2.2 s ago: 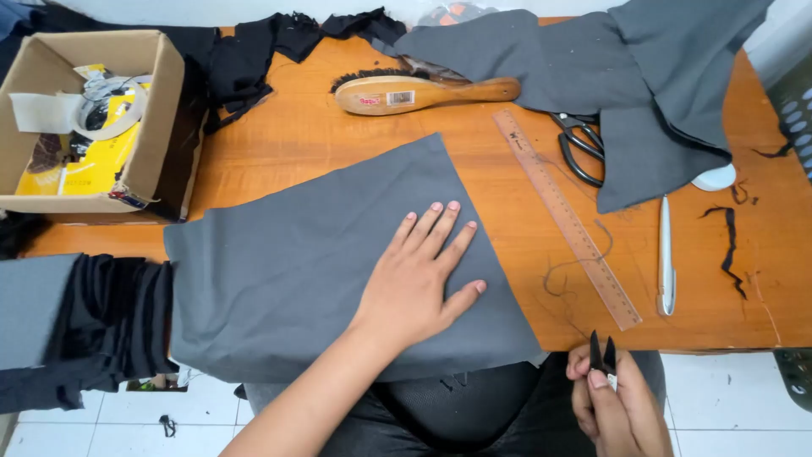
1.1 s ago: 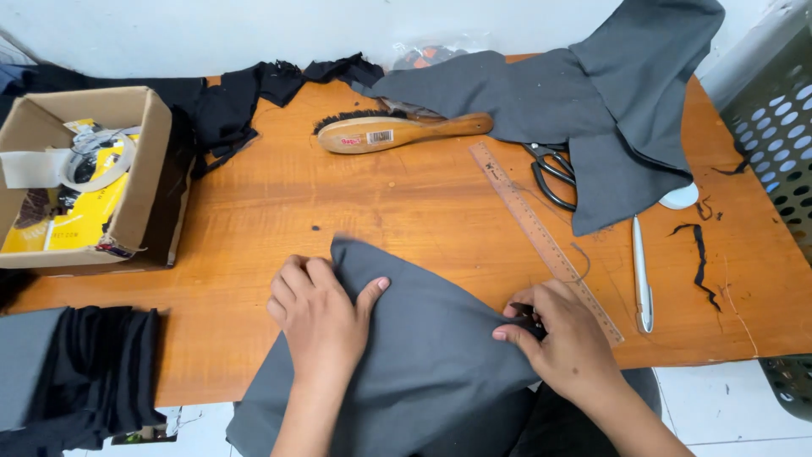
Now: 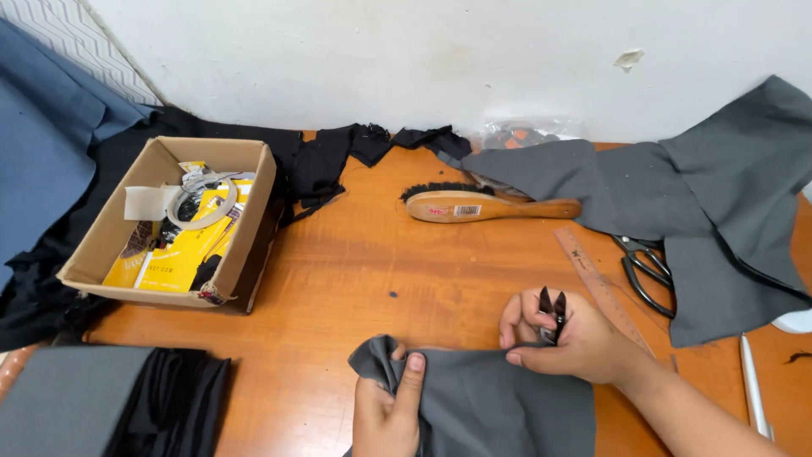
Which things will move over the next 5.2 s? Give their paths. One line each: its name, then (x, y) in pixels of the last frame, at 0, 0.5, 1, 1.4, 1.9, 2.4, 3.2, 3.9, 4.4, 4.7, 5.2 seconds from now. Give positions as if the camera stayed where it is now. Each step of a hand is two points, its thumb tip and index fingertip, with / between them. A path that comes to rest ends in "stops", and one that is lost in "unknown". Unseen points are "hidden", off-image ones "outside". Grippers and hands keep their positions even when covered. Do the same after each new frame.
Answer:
grey fabric piece: (482, 409) (502, 413) (510, 427) (506, 427) (515, 432) (501, 443) stops
small black thread snips: (551, 317) (567, 323) (565, 331) (553, 328) (529, 348) (512, 361) (506, 371) stops
left hand: (416, 356)/(411, 360) (473, 359)/(435, 316) (486, 375)/(460, 371) (492, 372)/(450, 363) (493, 379)/(475, 373) (502, 386)/(491, 374) (500, 383)/(480, 367) stops
right hand: (512, 354)/(554, 331) (527, 360)/(572, 338) (526, 371)/(570, 346) (585, 315)/(552, 345) (525, 330)/(524, 360) (513, 339)/(552, 375) (511, 343)/(539, 376) stops

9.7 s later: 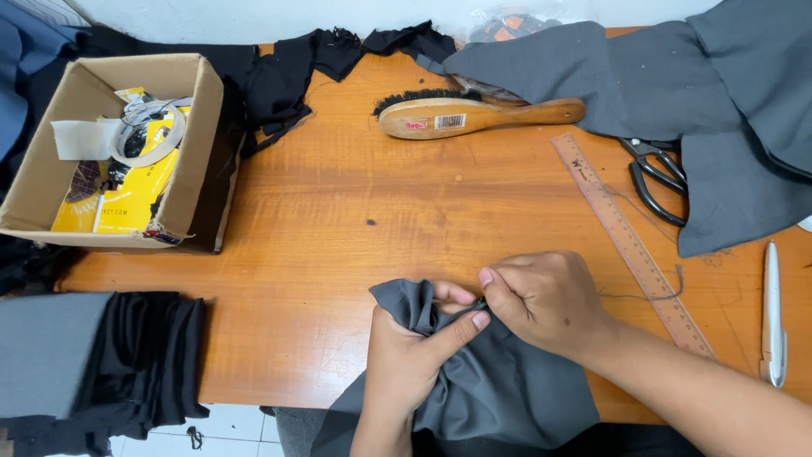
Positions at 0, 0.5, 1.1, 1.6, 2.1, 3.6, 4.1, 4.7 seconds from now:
small black thread snips: (483, 301) (482, 301) (481, 301) (482, 303) (480, 302) (479, 305) (479, 304) (495, 286)
left hand: (484, 316)/(469, 302) (486, 316)/(470, 302) (487, 315)/(471, 301) (488, 315)/(471, 304) (488, 314)/(472, 302) (489, 317)/(474, 300) (489, 316)/(474, 299) (472, 305)/(470, 308)
right hand: (488, 271)/(522, 305) (489, 270)/(519, 304) (487, 271)/(519, 303) (488, 273)/(516, 304) (487, 273)/(515, 303) (485, 274)/(512, 304) (484, 273)/(513, 304) (504, 256)/(537, 294)

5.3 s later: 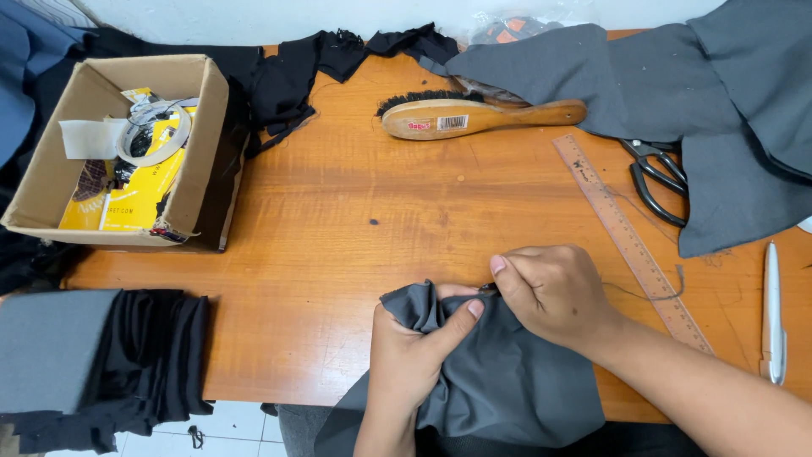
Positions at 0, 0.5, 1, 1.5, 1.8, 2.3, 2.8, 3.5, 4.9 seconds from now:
right hand: (500, 258)/(535, 294) (495, 262)/(526, 299) (498, 261)/(529, 298) (498, 264)/(529, 298) (498, 263)/(523, 298) (498, 263)/(524, 296) (495, 262)/(524, 296) (493, 263)/(518, 298) (491, 264)/(514, 299)

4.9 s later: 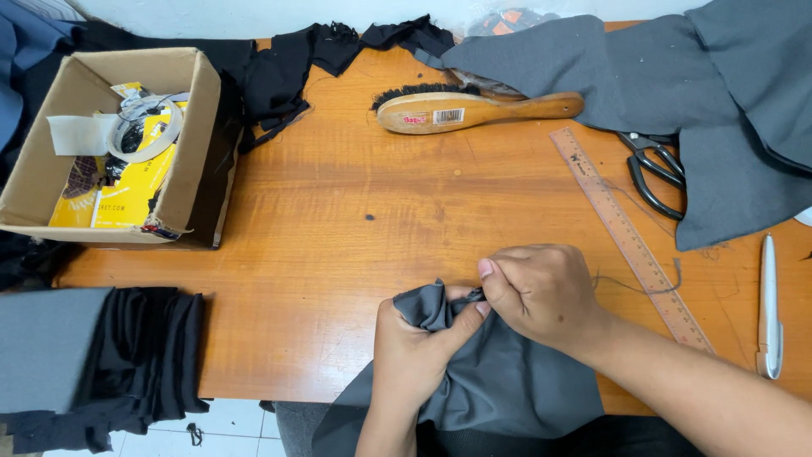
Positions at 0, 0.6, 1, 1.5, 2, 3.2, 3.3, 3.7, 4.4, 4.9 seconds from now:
small black thread snips: (478, 293) (479, 294) (479, 293) (510, 256) (525, 260) (479, 289) stops
left hand: (488, 304)/(487, 297) (488, 304)/(490, 297) (486, 303)/(487, 299) (480, 300)/(480, 289) (469, 292)/(468, 296) (481, 305)/(477, 291) (480, 303)/(478, 292) (477, 302)/(474, 294) stops
right hand: (489, 261)/(512, 296) (490, 262)/(510, 300) (488, 263)/(504, 299) (516, 271)/(504, 276) (517, 294)/(530, 275) (491, 284)/(496, 296) (492, 282)/(498, 298) (491, 282)/(503, 297) (493, 282)/(506, 300) (492, 281)/(509, 300)

